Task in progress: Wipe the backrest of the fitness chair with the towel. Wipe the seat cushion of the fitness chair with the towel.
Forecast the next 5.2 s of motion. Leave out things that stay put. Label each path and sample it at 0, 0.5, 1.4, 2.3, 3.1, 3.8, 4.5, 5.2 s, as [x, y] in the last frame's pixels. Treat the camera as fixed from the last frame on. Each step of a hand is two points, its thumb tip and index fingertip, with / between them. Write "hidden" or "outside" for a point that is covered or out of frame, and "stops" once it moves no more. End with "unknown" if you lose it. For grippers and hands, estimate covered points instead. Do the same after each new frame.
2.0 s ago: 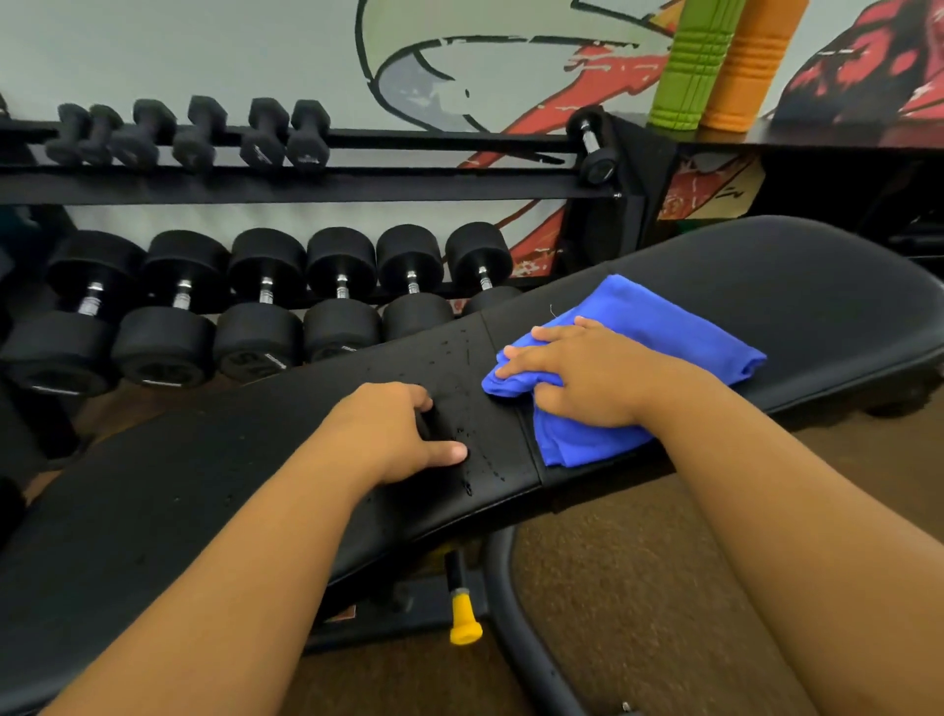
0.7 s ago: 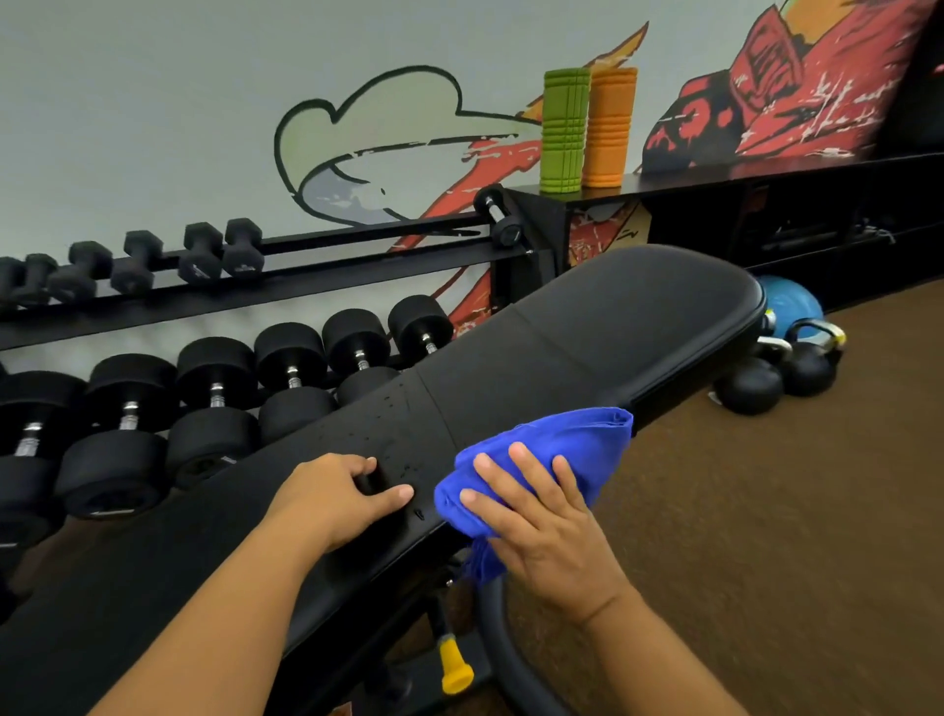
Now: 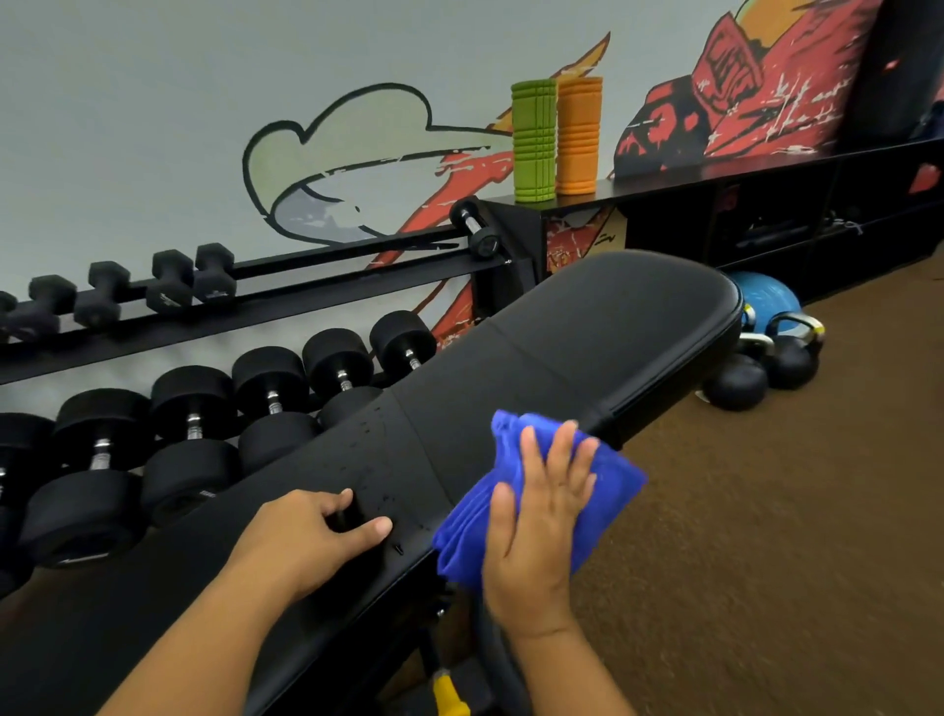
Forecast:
blue towel: [534, 499] [564, 467] [531, 432] [469, 475] [434, 484] [362, 436] [338, 438] [354, 432]
left hand: [389, 514]/[352, 478] [390, 515]/[353, 479] [289, 519]/[270, 474] [242, 613]/[253, 554] [393, 482]/[419, 444] [417, 418]/[393, 383] [396, 413]/[366, 391] [408, 403]/[375, 381]
right hand: [506, 478]/[530, 424] [559, 441]/[588, 403] [452, 418]/[448, 384] [373, 490]/[363, 455] [422, 411]/[409, 370] [421, 463]/[392, 443] [444, 423]/[439, 390] [466, 405]/[485, 343]

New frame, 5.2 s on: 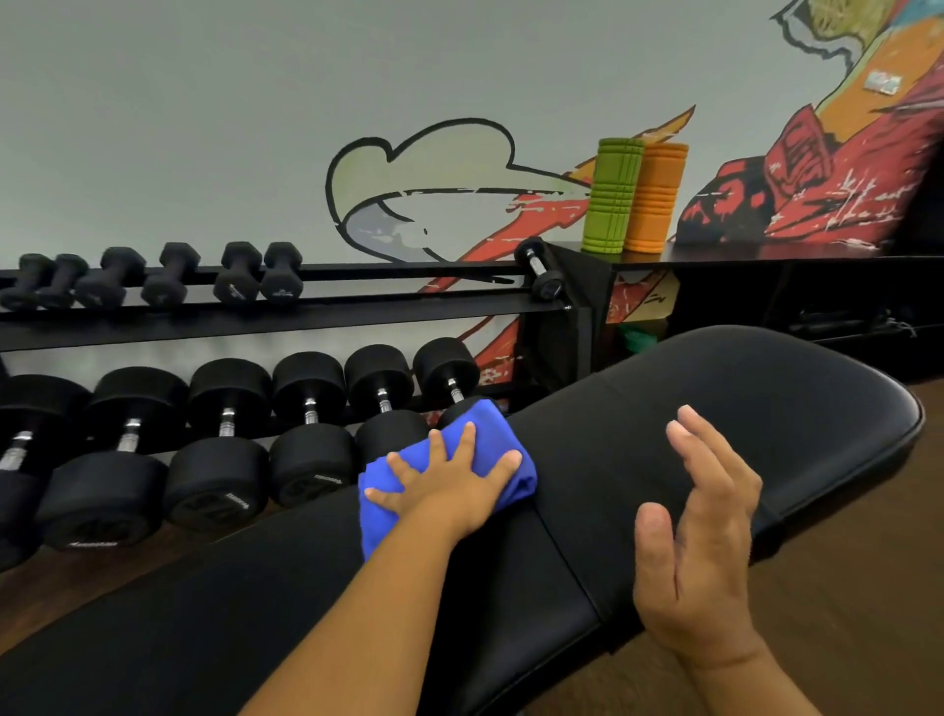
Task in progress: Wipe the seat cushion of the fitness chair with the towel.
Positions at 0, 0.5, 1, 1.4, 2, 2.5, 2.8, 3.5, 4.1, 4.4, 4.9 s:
blue towel: [445, 475] [525, 449] [587, 546] [611, 541] [571, 571] [552, 596] [591, 564] outside [409, 699] outside [426, 685]
left hand: [514, 455]/[470, 421] [601, 450]/[559, 404] [691, 580]/[647, 477] [711, 578]/[692, 473] [684, 604]/[648, 489] [658, 626]/[658, 516] [696, 601]/[680, 495] outside/[447, 628] outside/[493, 602] outside/[412, 683] outside/[497, 629]
right hand: [644, 490]/[666, 419] [717, 484]/[733, 413] [820, 448]/[758, 404] [894, 432]/[810, 396] [762, 509]/[844, 490] [757, 503]/[831, 484] [764, 507]/[836, 485] [663, 549]/[788, 529] stops

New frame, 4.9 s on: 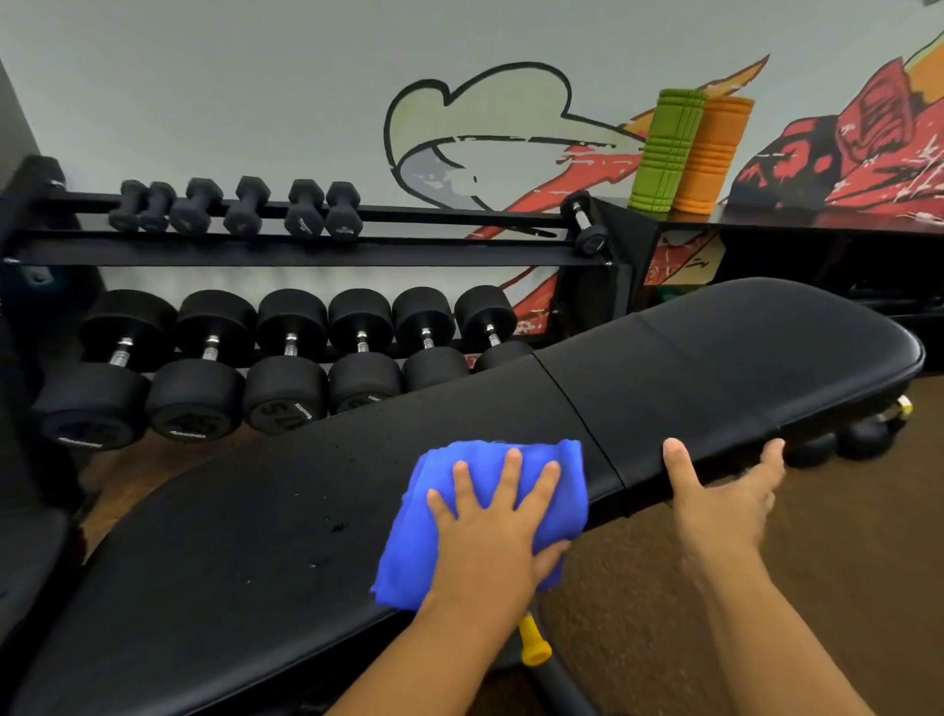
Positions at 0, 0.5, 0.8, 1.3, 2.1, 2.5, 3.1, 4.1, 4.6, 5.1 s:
blue towel: [484, 520] [360, 588] [488, 510] [450, 467] [433, 462] [398, 446] [402, 434] [410, 424] [377, 444] [385, 452]
left hand: [560, 547]/[538, 493] [464, 589]/[433, 515] [583, 534]/[566, 446] [534, 456]/[495, 408] [501, 446]/[471, 405] [466, 424]/[434, 393] [462, 412]/[436, 384] [469, 412]/[447, 380] [435, 418]/[402, 395] [442, 437]/[418, 403]
right hand: [675, 439]/[780, 434] [676, 442]/[776, 436] [675, 442]/[779, 436] [671, 438]/[773, 437] [527, 485]/[545, 479] [496, 502]/[534, 444] [494, 504]/[536, 454] [488, 505]/[527, 461] [488, 515]/[525, 455] [492, 515]/[523, 464]

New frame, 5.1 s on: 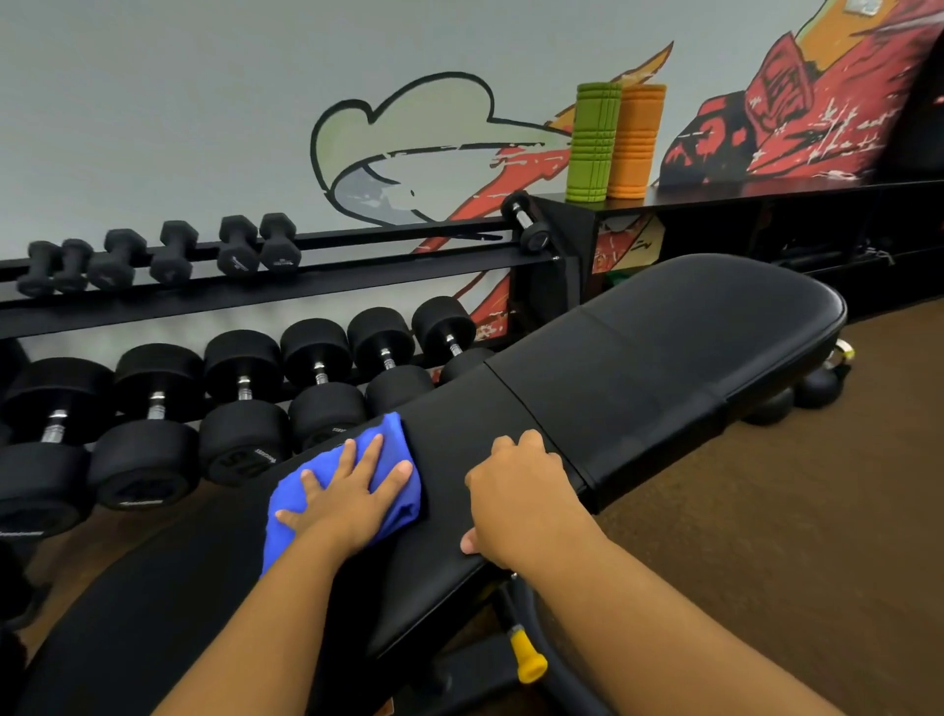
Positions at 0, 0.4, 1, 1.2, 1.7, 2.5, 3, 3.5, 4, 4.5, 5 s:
blue towel: [345, 490] [313, 482] [296, 569] [270, 571] [305, 598] [261, 674] [250, 696] [298, 659] [357, 625] [439, 580] [432, 579]
left hand: [403, 464]/[374, 433] [371, 438]/[331, 428] [367, 533]/[337, 492] [336, 518]/[296, 495] [376, 562]/[348, 513] [343, 623]/[313, 565] [297, 651]/[271, 590] [166, 662]/[144, 605] [184, 626]/[161, 585] [222, 651]/[189, 605] [222, 647]/[186, 593]
right hand: [461, 540]/[487, 479] [462, 533]/[492, 480] [456, 539]/[480, 475] [454, 541]/[482, 480] [454, 540]/[472, 473] [451, 536]/[458, 482] [278, 636]/[298, 617] outside/[241, 637] [262, 706]/[252, 622] [369, 628]/[342, 579] [352, 617]/[335, 572]

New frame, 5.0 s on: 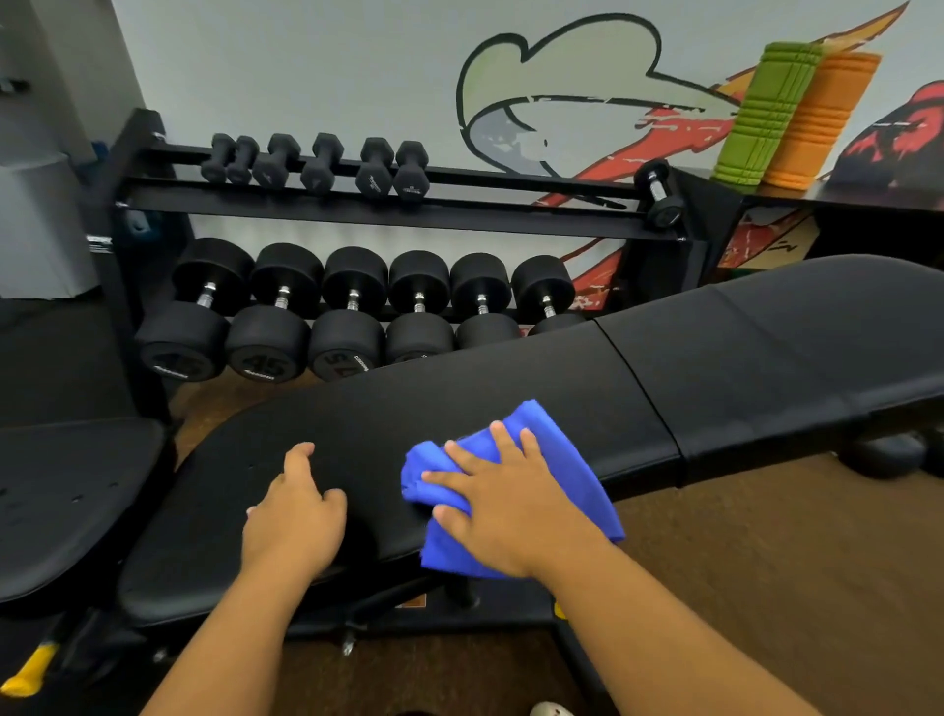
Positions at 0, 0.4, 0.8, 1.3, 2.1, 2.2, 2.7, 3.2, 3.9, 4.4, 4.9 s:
blue towel: [509, 492] [590, 435] [611, 460] [593, 467] [502, 443] [444, 486] [461, 481] [417, 468] [348, 465] [421, 381] [382, 398]
left hand: [328, 489]/[307, 440] [337, 492]/[329, 442] [333, 491]/[324, 443] [326, 492]/[321, 442] [264, 514]/[266, 467] [248, 511]/[247, 468] [187, 537]/[206, 513] [180, 534]/[176, 506] [198, 542]/[185, 519] [202, 544]/[197, 501] [205, 540]/[201, 501]
right hand: [437, 498]/[426, 460] [522, 417]/[523, 389] [543, 437]/[552, 405] [520, 454]/[526, 421] [418, 457]/[423, 416] [361, 508]/[361, 464] [369, 522]/[375, 456] [334, 512]/[340, 455] [277, 495]/[272, 464] [353, 389]/[369, 361] [322, 414]/[322, 387]

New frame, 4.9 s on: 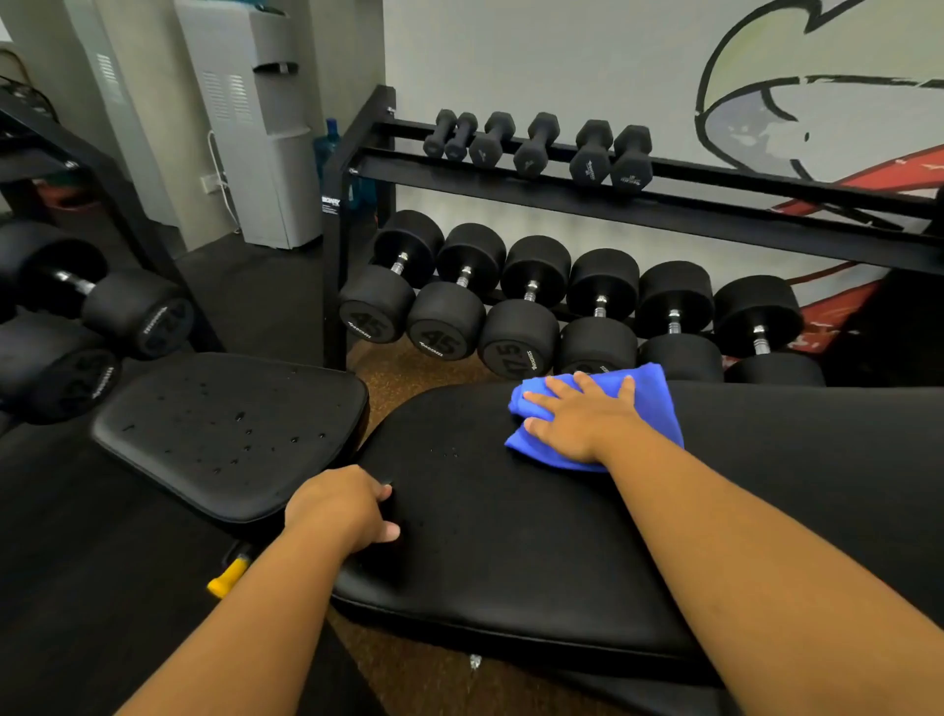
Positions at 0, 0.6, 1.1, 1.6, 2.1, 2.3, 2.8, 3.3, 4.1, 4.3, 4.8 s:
blue towel: [597, 418] [612, 407] [496, 423] [494, 477] [515, 501] [608, 545] [650, 600] [606, 532] [608, 433] [554, 431] [553, 416]
left hand: [399, 525]/[396, 477] [398, 530]/[395, 478] [396, 526]/[393, 477] [394, 527]/[390, 474] [330, 491]/[340, 461] [308, 497]/[324, 461] [334, 539]/[346, 482] [346, 515]/[324, 463] [352, 433]/[347, 397] [362, 427]/[352, 394] [383, 462]/[354, 427]
right hand: [529, 419]/[526, 386] [534, 412]/[545, 376] [438, 445]/[428, 416] [426, 503]/[412, 466] [438, 523]/[428, 480] [523, 566]/[498, 516] [543, 609]/[524, 542] [495, 555]/[509, 475] [535, 435]/[528, 405] [481, 442]/[481, 406] [478, 428]/[492, 386]

